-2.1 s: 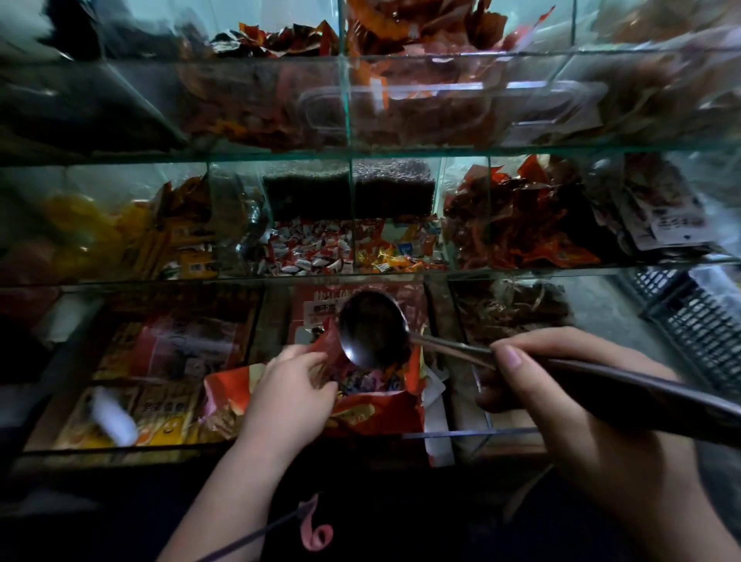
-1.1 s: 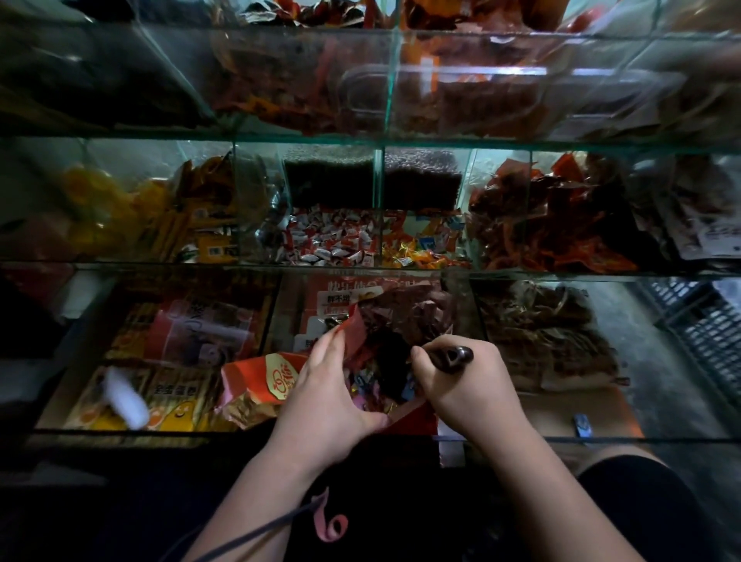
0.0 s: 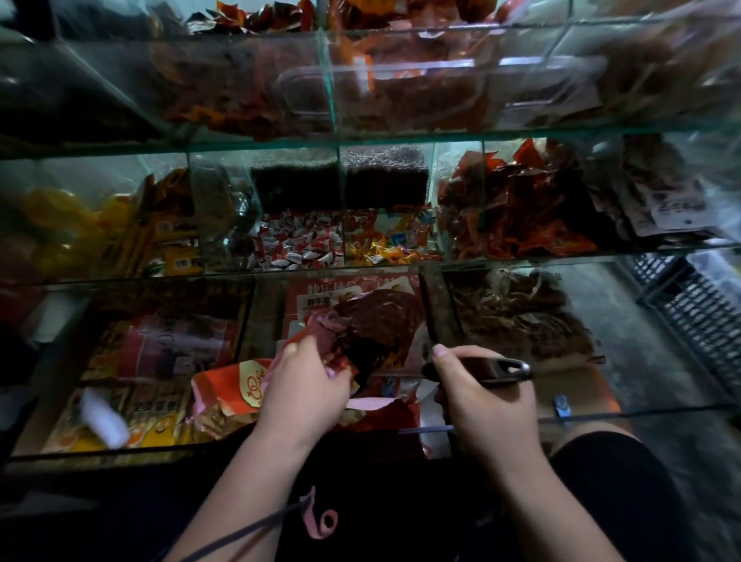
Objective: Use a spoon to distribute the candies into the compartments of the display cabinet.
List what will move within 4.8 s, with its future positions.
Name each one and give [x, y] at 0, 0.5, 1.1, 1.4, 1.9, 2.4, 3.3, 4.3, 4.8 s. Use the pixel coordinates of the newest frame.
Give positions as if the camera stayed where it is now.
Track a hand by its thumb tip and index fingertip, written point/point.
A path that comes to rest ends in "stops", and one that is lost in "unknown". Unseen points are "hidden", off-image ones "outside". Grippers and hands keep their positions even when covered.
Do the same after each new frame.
metal ladle spoon with dark handle: [431, 371] [451, 370] [489, 320] [515, 266] [470, 260] [450, 367] [426, 368] [477, 325] [519, 289]
open red candy bag: [365, 357] [370, 364] [370, 364] [370, 364] [370, 364] [370, 364] [358, 357] [385, 359] [385, 359]
scoop of wrapped candies, mostly red: [340, 366] [333, 360] [368, 265] [424, 215] hidden hidden hidden hidden hidden
left hand: [345, 365]/[324, 344] [356, 370]/[319, 320] [364, 275]/[361, 244] [420, 228]/[413, 200] [385, 265]/[363, 217] [320, 356]/[314, 326] [327, 395]/[294, 326] [363, 339]/[351, 310] [400, 243]/[401, 217]
right hand: [436, 343]/[429, 357] [476, 344]/[459, 354] [520, 315]/[502, 324] [541, 251]/[520, 261] [470, 273]/[467, 259] [440, 363]/[436, 379] [441, 334]/[435, 359] unknown

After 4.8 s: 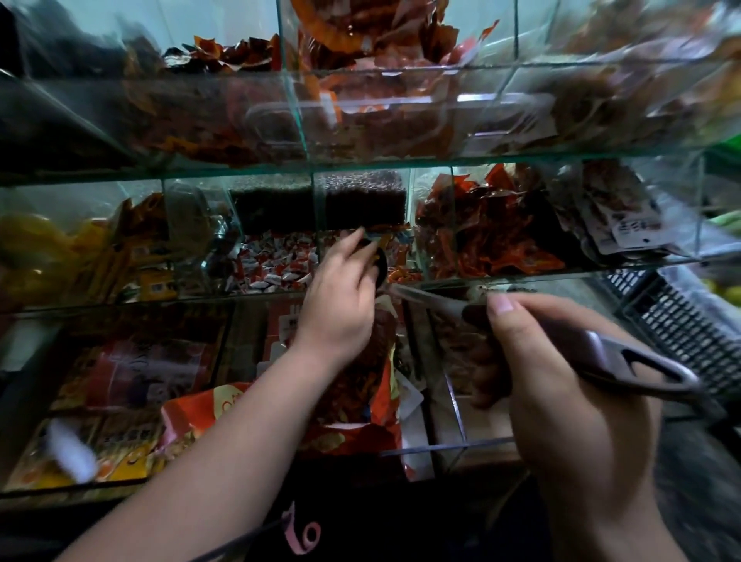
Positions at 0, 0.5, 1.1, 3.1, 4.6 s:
metal ladle spoon with dark handle: [472, 314] [437, 283] [381, 395] [430, 366] [363, 394]
open red candy bag: [353, 388] [353, 388] [328, 387] [347, 384] [332, 381]
left hand: [371, 266]/[372, 240] [373, 243]/[369, 221] [266, 366]/[272, 352] [323, 321]/[316, 290] [300, 408]/[281, 350]
right hand: [502, 293]/[474, 313] [433, 298]/[432, 281] [365, 396]/[368, 395] [455, 341]/[452, 351] [346, 404]/[353, 399]

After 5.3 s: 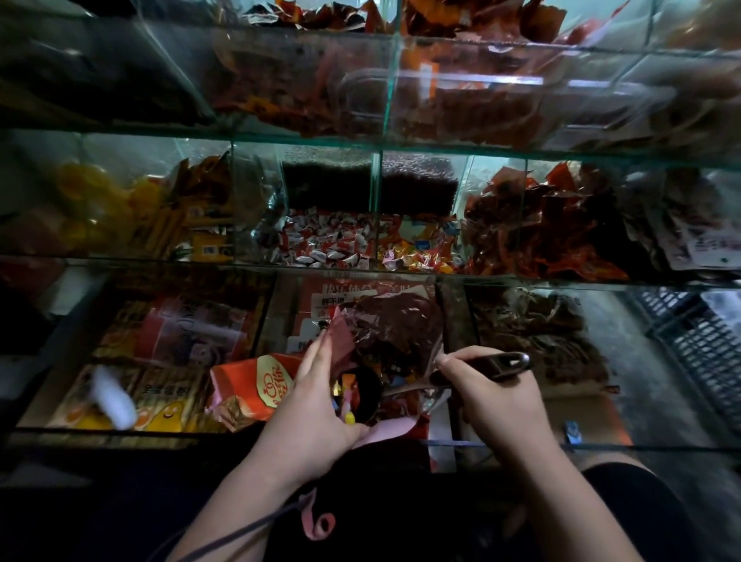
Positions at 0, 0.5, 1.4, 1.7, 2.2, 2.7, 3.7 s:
metal ladle spoon with dark handle: [438, 378] [474, 374] [580, 321] [571, 269] [522, 268] [510, 371] [438, 383]
scoop of wrapped candies, blue, yellow and pink: [346, 396] [344, 382] [416, 271] [457, 219] hidden hidden hidden
left hand: [379, 426]/[328, 320] [376, 401]/[322, 320] [431, 267]/[405, 238] [446, 213]/[417, 191] [390, 235]/[384, 225] [367, 319]/[357, 288] [331, 388]/[337, 327]
right hand: [440, 356]/[437, 368] [496, 348]/[488, 365] [629, 310]/[607, 316] [604, 256]/[579, 259] [516, 278]/[515, 263] [520, 358]/[507, 351] [449, 360]/[441, 370]

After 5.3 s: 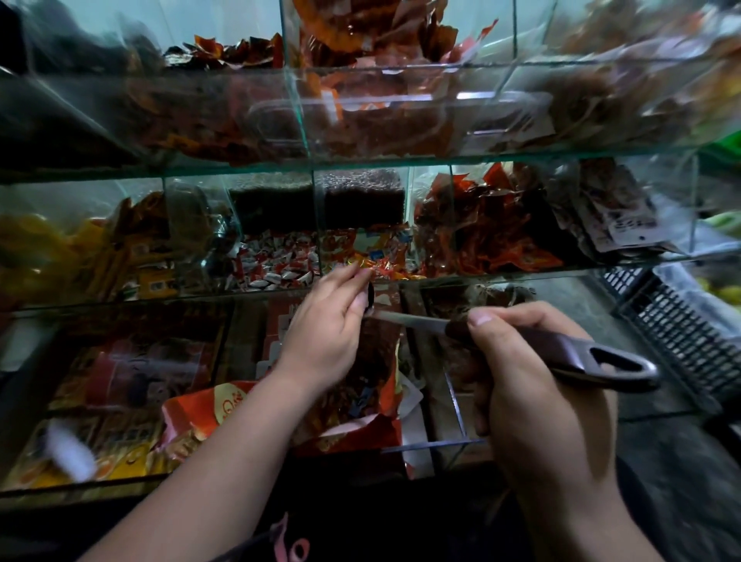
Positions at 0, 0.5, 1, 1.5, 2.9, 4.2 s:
metal ladle spoon with dark handle: [454, 329] [420, 263] [467, 335] [363, 382] [390, 403] [450, 381]
open red candy bag: [357, 388] [357, 388] [357, 388] [338, 369] [341, 381] [361, 380]
scoop of wrapped candies, pink and yellow: hidden hidden hidden hidden [298, 418] [327, 366]
left hand: [360, 291]/[367, 266] [390, 260]/[379, 237] [320, 311]/[314, 281] [311, 377]/[307, 332] [279, 375]/[291, 364] [336, 364]/[329, 328]
right hand: [485, 315]/[470, 327] [408, 272]/[409, 265] [456, 352]/[444, 334] [347, 393]/[348, 385] [391, 387]/[388, 401] [463, 340]/[448, 361]

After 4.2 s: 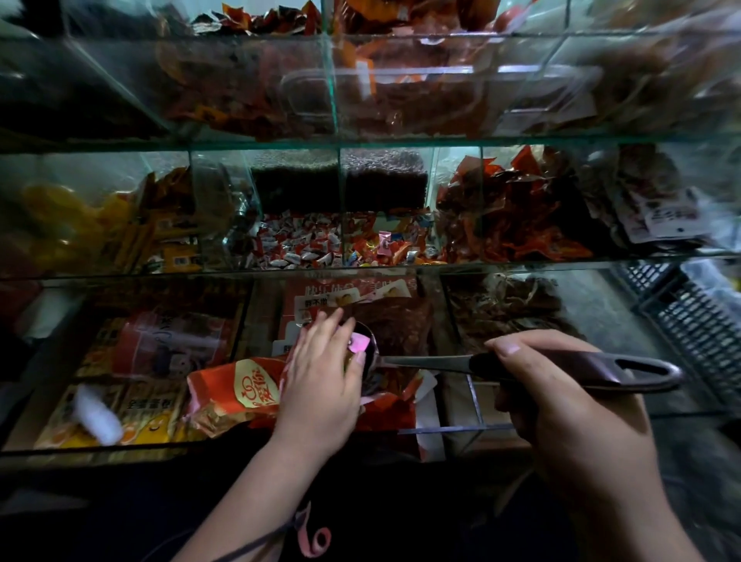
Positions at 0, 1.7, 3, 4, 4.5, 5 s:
metal ladle spoon with dark handle: [480, 365] [470, 376] [368, 373] [427, 375] [478, 374] [492, 334]
open red candy bag: [382, 362] [370, 368] [360, 351] [367, 368] [377, 371] [377, 371]
scoop of wrapped candies, pink and yellow: [357, 344] [374, 257] hidden hidden hidden hidden
left hand: [358, 345]/[351, 309] [316, 369]/[318, 339] [323, 381]/[315, 325] [320, 379]/[307, 325] [354, 342]/[340, 302] [364, 297]/[367, 262]
right hand: [495, 325]/[479, 346] [451, 382]/[448, 360] [350, 376]/[357, 372] [443, 358]/[437, 354] [501, 362]/[481, 363] [517, 328]/[500, 329]

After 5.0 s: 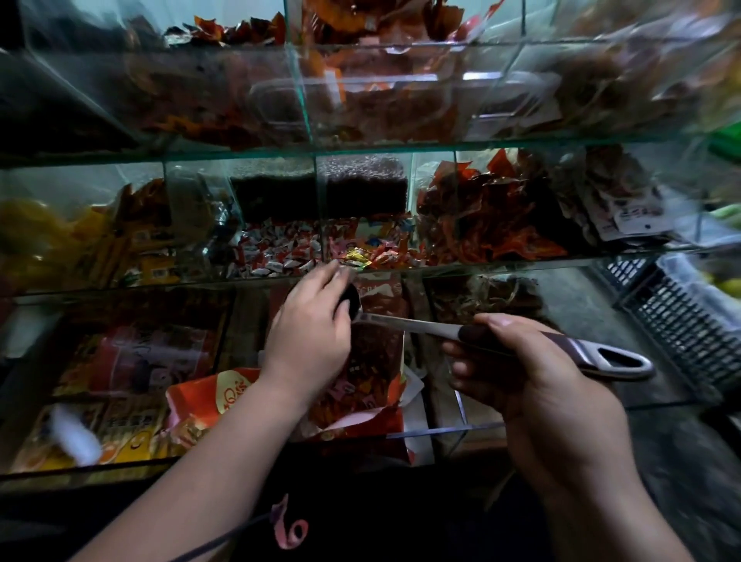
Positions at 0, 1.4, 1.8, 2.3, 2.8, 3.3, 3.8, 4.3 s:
metal ladle spoon with dark handle: [465, 334] [433, 376] [374, 385] [380, 400] [400, 380] [424, 371] [454, 354] [495, 286]
open red candy bag: [359, 377] [351, 377] [345, 368] [335, 376] [344, 372] [345, 371] [352, 374] [352, 374]
left hand: [343, 302]/[345, 267] [302, 382]/[291, 339] [311, 397]/[296, 336] [340, 436]/[289, 329] [341, 428]/[288, 329] [330, 392]/[287, 323] [333, 348]/[319, 308] [376, 244]/[363, 201]
right hand: [489, 327]/[472, 328] [406, 398]/[427, 377] [361, 397]/[357, 387] [364, 403]/[365, 400] [406, 343]/[403, 360] [454, 336]/[439, 352] [475, 353]/[467, 346] [502, 282]/[512, 272]

